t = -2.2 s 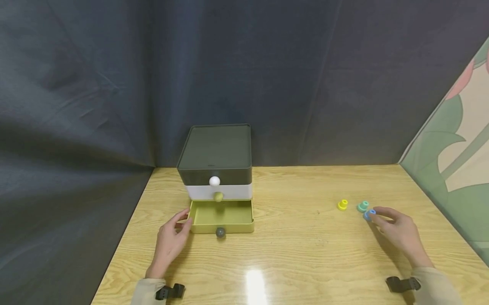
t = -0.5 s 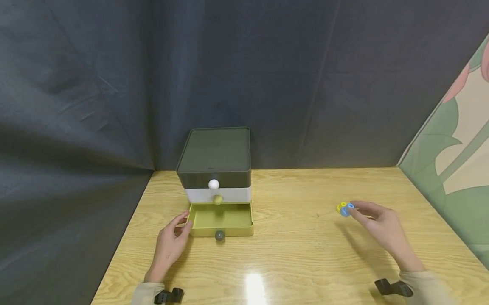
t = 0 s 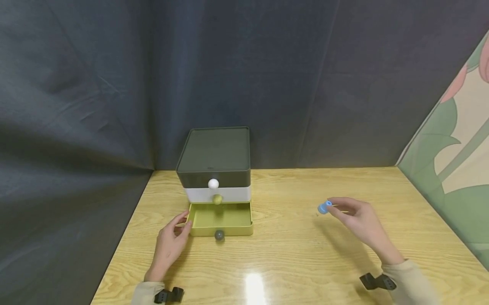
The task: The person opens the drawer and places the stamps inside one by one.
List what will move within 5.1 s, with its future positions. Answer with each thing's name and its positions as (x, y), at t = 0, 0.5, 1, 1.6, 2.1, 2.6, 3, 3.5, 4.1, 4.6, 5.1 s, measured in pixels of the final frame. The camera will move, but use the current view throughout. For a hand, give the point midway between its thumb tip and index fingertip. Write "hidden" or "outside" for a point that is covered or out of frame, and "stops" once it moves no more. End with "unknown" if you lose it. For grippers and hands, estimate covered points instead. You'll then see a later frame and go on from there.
blue stamp: (325, 207) (306, 207) (287, 208) (271, 210) (258, 212) (244, 214) (233, 216) (220, 218) (209, 220) stops
right hand: (333, 204) (316, 205) (296, 208) (278, 209) (264, 210) (250, 213) (237, 216) (224, 218) (213, 220) stops

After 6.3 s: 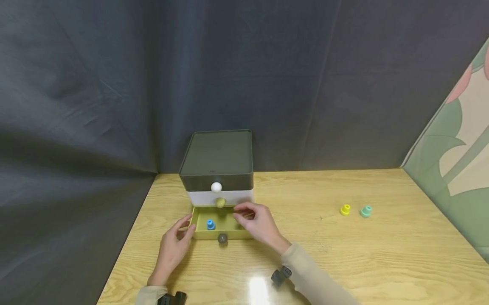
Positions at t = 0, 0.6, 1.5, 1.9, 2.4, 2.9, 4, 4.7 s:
right hand: (239, 214) (256, 212) (306, 206) (326, 206) (347, 204) (359, 201) (375, 205) (377, 207)

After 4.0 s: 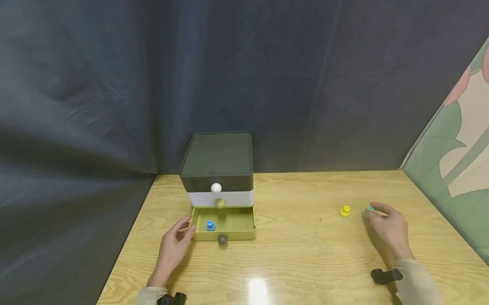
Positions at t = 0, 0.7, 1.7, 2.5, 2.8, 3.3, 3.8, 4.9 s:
teal stamp: (368, 211) (369, 211) (352, 206) (325, 210) (314, 212) (296, 215) (277, 216) (228, 222)
right hand: (375, 207) (377, 208) (359, 202) (331, 206) (320, 208) (302, 212) (282, 214) (232, 221)

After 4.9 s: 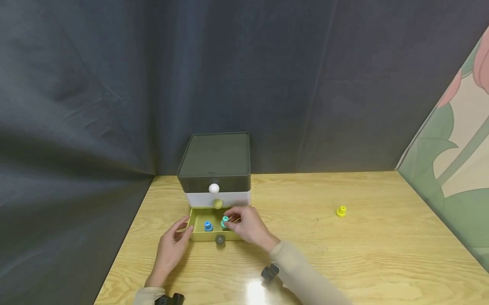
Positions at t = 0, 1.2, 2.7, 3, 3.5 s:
right hand: (230, 221) (223, 225) (244, 217) (260, 216) (291, 212)

